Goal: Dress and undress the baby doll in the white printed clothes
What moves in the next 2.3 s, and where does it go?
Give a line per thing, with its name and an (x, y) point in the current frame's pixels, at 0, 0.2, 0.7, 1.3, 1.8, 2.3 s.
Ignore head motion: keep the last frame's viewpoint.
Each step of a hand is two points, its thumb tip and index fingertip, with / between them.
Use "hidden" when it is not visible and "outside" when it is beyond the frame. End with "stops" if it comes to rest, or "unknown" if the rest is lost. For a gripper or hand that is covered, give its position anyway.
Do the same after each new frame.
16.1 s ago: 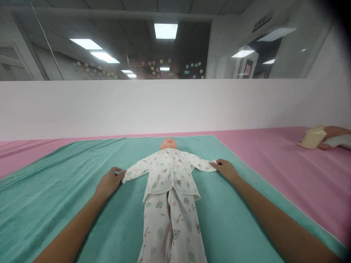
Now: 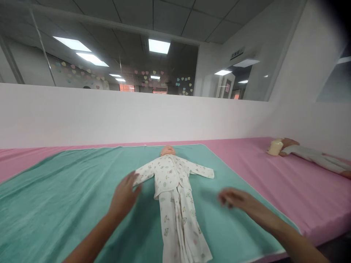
left hand: (139, 186)/(138, 177) (129, 182)/(126, 181) (136, 181)/(132, 180) (138, 181)/(137, 182) (140, 185)/(140, 174) (139, 203)/(136, 192)
right hand: (225, 188)/(224, 192) (208, 171)/(210, 174) (210, 172)/(212, 169) (214, 164)/(214, 163) (193, 172)/(192, 163) (207, 182)/(210, 173)

